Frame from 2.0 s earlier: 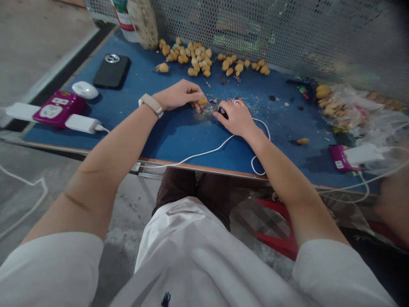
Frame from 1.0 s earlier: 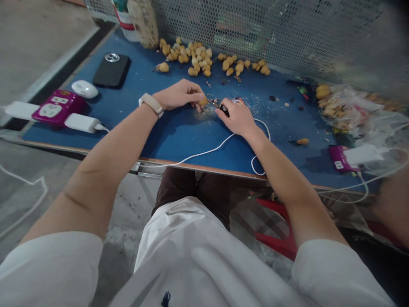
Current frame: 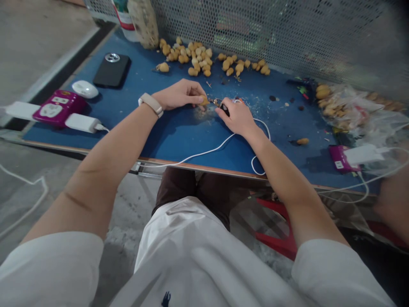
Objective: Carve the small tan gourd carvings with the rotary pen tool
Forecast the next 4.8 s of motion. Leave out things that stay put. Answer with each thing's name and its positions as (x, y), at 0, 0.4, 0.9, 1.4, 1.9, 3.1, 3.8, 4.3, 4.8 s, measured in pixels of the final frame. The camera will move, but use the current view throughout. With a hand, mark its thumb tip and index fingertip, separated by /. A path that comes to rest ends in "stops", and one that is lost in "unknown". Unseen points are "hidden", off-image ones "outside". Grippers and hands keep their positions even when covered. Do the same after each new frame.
small tan gourd: (204, 100) (204, 100) (202, 103) (199, 109) (194, 105) (198, 100) (198, 103) stops
black corded rotary pen tool: (224, 107) (224, 108) (236, 101) (226, 117) (215, 114) (218, 109) (219, 112) stops
left hand: (207, 104)/(204, 101) (206, 105)/(203, 101) (202, 109)/(202, 101) (200, 115)/(198, 106) (196, 109)/(192, 103) (205, 99)/(200, 100) (205, 99)/(200, 102) stops
right hand: (213, 107)/(216, 108) (214, 107)/(217, 108) (226, 97)/(223, 103) (213, 117)/(216, 113) (207, 114)/(209, 114) (211, 108)/(211, 112) (210, 111)/(212, 115) (208, 113)/(210, 116) (208, 114)/(210, 118)

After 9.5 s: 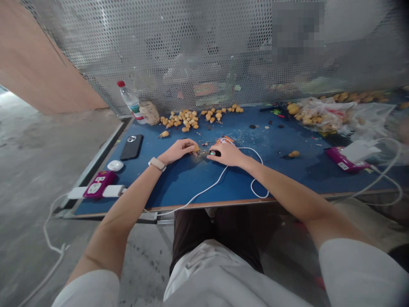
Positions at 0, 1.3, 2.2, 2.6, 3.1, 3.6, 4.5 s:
left hand: (199, 148)/(197, 148) (199, 147)/(197, 148) (199, 148)/(197, 149) (199, 147)/(197, 149) (198, 146)/(193, 149) (197, 146)/(193, 148) (196, 156)/(196, 150)

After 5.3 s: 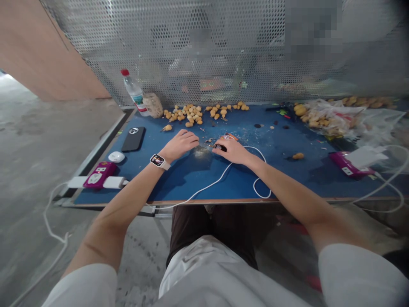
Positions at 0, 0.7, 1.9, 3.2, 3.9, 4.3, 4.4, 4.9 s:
left hand: (192, 144)/(197, 148) (196, 146)/(201, 144) (200, 149)/(202, 145) stops

